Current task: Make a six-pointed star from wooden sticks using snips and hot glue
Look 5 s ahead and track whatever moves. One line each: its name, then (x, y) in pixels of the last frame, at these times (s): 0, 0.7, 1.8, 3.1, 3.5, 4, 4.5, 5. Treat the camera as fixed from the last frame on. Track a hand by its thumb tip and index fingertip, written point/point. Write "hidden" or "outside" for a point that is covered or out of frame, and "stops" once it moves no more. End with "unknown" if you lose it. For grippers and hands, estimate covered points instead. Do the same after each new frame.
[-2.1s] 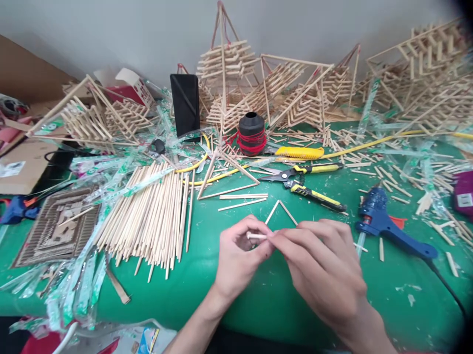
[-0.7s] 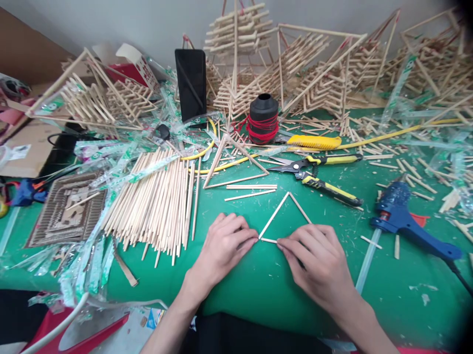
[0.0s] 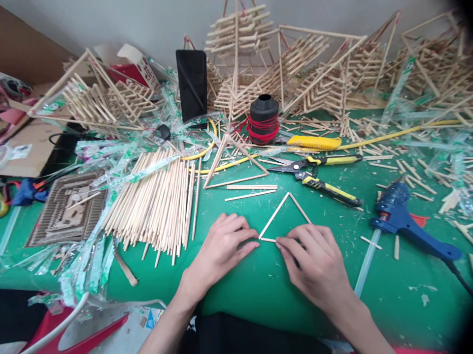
short wooden stick: (274, 241) (311, 246) (298, 243) (293, 244) stops
short wooden stick: (250, 196) (250, 196) (250, 196) (250, 196) (250, 196) (250, 196) (248, 195) (294, 210)
left hand: (258, 241)/(257, 239) (308, 247)/(301, 244) (287, 236)/(286, 216) (288, 239)/(291, 212) (288, 238)/(292, 211) (287, 238)/(295, 214) (235, 198)/(236, 199) (283, 207)/(281, 208)
right hand: (281, 242)/(278, 244) (336, 247)/(331, 241) (327, 248)/(327, 223) (297, 239)/(301, 213) (297, 239)/(301, 213) (297, 239)/(301, 214) (296, 237)/(301, 213) (319, 220)/(319, 200)

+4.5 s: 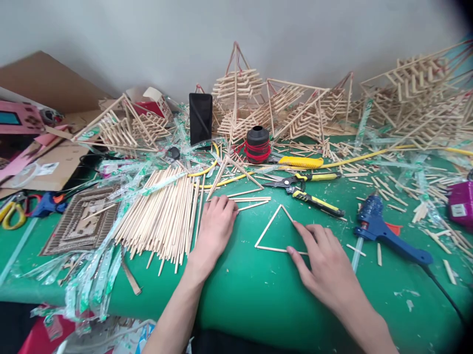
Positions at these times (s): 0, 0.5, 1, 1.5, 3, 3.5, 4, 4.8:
short wooden stick: (246, 207) (288, 221) stops
short wooden stick: (250, 201) (250, 201) (253, 198) (251, 204) (276, 248) stops
short wooden stick: (250, 198) (250, 198) (250, 198) (250, 198) (250, 198) (248, 202) (244, 205) (310, 251)
left hand: (234, 210)/(235, 211) (276, 217)/(275, 219) (247, 200)/(248, 200) (242, 199)/(243, 204) (282, 274)/(278, 225) (280, 267)/(274, 227) (240, 244)/(248, 230) (279, 264)/(283, 228)
right hand: (290, 245)/(293, 222) (307, 228)/(306, 210) (315, 231)/(310, 220) (322, 234)/(316, 227) (291, 272)/(295, 227) (261, 205)/(259, 205) (254, 204)/(249, 203) (310, 251)/(303, 247)

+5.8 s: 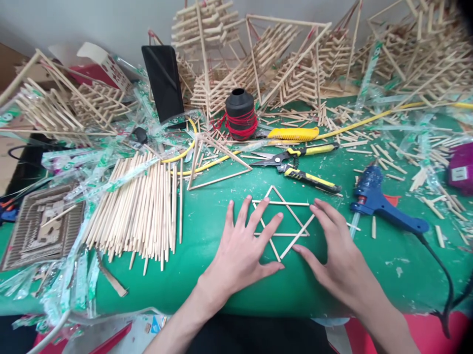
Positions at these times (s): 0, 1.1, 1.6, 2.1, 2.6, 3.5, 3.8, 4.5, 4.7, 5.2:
short wooden stick: (268, 235) hidden (266, 234) (264, 234) (261, 230) stops
short wooden stick: (297, 237) (295, 234) (294, 233) (291, 231) stops

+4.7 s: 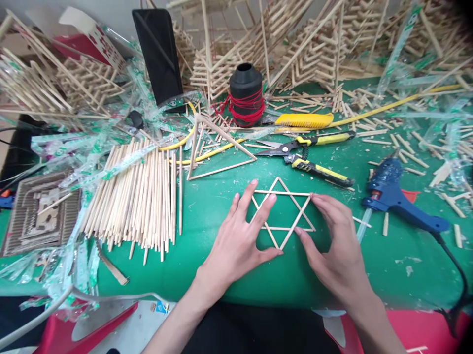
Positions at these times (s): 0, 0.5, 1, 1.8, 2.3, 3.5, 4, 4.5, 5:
left hand: (277, 248)/(276, 193) (277, 250)/(275, 194) (279, 249)/(275, 198) (279, 255)/(278, 202) (277, 252)/(279, 201) (276, 250)/(279, 203) (278, 246)/(272, 195) (266, 226)/(267, 185) (265, 226)/(266, 186)
right hand: (299, 228)/(312, 197) (299, 228)/(312, 197) (300, 229)/(313, 197) (304, 228)/(312, 197) (304, 227)/(311, 198) (304, 224)/(310, 197) (314, 225)/(326, 193) (308, 213)/(316, 183) (309, 217)/(317, 188)

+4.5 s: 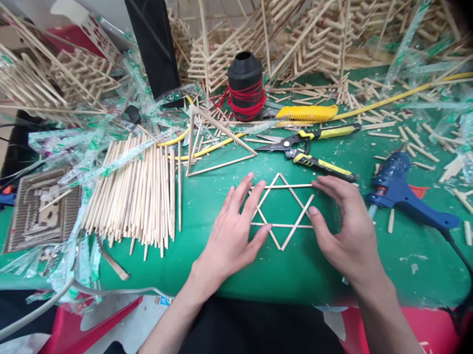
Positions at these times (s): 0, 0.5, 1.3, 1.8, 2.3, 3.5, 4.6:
left hand: (266, 223)/(267, 181) (265, 223)/(266, 182) (255, 216)/(254, 180) (252, 216)/(252, 182) (277, 250)/(272, 196) (280, 247)/(285, 197) (280, 248)/(282, 200)
right hand: (310, 210)/(318, 179) (310, 214)/(320, 183) (311, 216)/(320, 184) (310, 219)/(323, 185) (303, 233)/(316, 194) (308, 225)/(315, 190) (307, 216)/(318, 180)

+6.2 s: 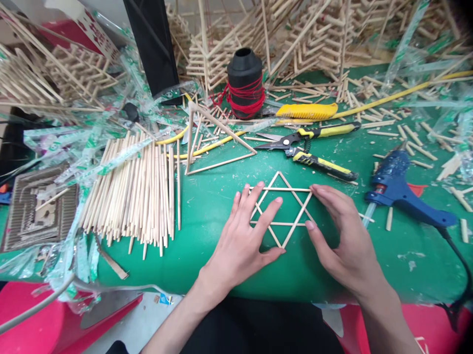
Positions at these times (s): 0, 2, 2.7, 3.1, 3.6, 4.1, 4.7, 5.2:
short wooden stick: (280, 189) (282, 187) (280, 184) (276, 173) stops
blue hot glue gun: (399, 191) hidden (322, 222) (318, 217) (315, 217) (311, 221) (317, 221) (340, 217)
left hand: (277, 242)/(281, 200) (264, 187)/(264, 186) (261, 183)/(262, 188) (257, 176)/(259, 180) stops

